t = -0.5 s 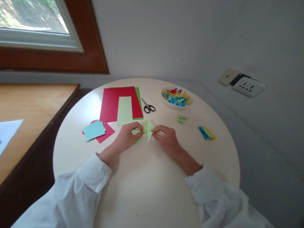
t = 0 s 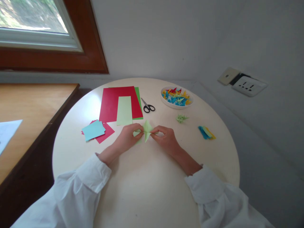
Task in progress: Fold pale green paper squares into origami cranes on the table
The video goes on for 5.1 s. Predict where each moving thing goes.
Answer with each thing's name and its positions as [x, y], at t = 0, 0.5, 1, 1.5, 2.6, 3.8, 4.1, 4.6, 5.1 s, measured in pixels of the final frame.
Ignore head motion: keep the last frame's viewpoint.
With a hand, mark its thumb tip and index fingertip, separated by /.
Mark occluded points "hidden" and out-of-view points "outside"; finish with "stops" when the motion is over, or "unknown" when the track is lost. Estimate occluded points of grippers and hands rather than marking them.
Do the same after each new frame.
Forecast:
left hand: [141, 133]/[143, 133] [140, 134]/[144, 135] [140, 136]/[147, 135] [142, 134]/[144, 134] [144, 136]/[145, 133] [147, 131]/[143, 130] stops
right hand: [151, 133]/[150, 135] [151, 136]/[148, 136] [148, 135]/[147, 137] [148, 134]/[150, 131] [148, 133]/[151, 127] [149, 130]/[148, 127] [149, 130]/[149, 132] stops

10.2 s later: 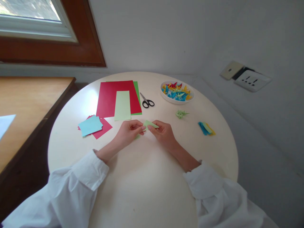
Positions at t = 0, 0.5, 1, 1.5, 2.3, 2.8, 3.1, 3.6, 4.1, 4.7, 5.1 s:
partly folded pale green origami paper: [149, 125] [148, 124] [149, 124] [149, 124] [152, 130] [157, 142] [159, 145] stops
left hand: [148, 127]/[145, 130] [148, 125]/[147, 121] [148, 125]/[146, 122] [147, 124]/[146, 124] [146, 131]/[148, 131] [154, 152]/[158, 151] [154, 159]/[155, 161] [149, 163]/[153, 160] [150, 163]/[151, 162] [152, 162]/[152, 158] [155, 166]/[156, 158]
right hand: [148, 126]/[150, 131] [148, 127]/[148, 121] [148, 127]/[147, 121] [148, 128]/[148, 122] [155, 131]/[154, 129] [164, 142]/[161, 143] [165, 147]/[160, 149] [161, 146]/[159, 147] [158, 145]/[159, 147] stops

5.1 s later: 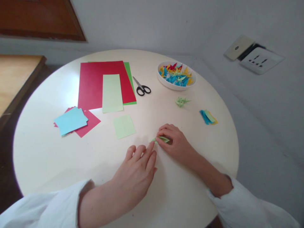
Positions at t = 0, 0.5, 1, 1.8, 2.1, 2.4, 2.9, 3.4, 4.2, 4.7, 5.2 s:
left hand: [154, 164]/[154, 155] [154, 167]/[155, 152] [154, 169]/[157, 154] [153, 169]/[157, 154] [153, 168]/[156, 154] [154, 169]/[157, 154] [154, 168]/[156, 152] [155, 171]/[158, 154] [157, 169]/[156, 153] [157, 168]/[156, 154] [158, 161]/[157, 143]

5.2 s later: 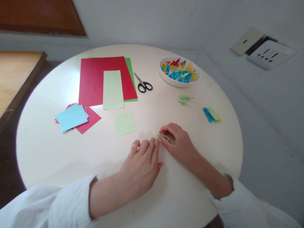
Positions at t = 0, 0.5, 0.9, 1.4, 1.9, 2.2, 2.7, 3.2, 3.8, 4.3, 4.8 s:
partly folded pale green origami paper: [158, 137] [158, 136] [158, 136] [158, 137] [160, 139] [157, 138] [154, 135] [155, 142] [154, 140] [156, 139] [157, 139]
left hand: [159, 159]/[158, 141] [158, 155]/[158, 138] [157, 156]/[159, 139] [158, 155]/[159, 137] [155, 148]/[158, 138] [155, 142]/[156, 136] [149, 135]/[152, 138] [151, 142]/[153, 143] [154, 139]/[156, 142] [153, 136]/[154, 140] [154, 135]/[154, 138]
right hand: [161, 135]/[161, 136] [163, 135]/[161, 135] [164, 134]/[163, 138] [163, 134]/[163, 138] [164, 135]/[162, 137] [163, 132]/[160, 134] [161, 135]/[155, 137] [160, 140]/[156, 142] [160, 140]/[159, 142] [162, 139]/[162, 143] [163, 138]/[163, 142]

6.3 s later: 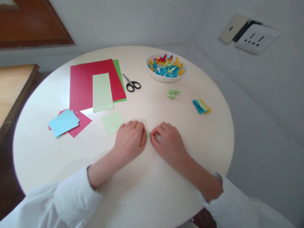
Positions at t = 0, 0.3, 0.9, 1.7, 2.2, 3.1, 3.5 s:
right hand: [153, 134]/[153, 137] [153, 134]/[152, 137] [159, 136]/[156, 136] [163, 142]/[153, 138] [157, 143]/[147, 136] [152, 145]/[144, 137] [160, 137]/[152, 128]

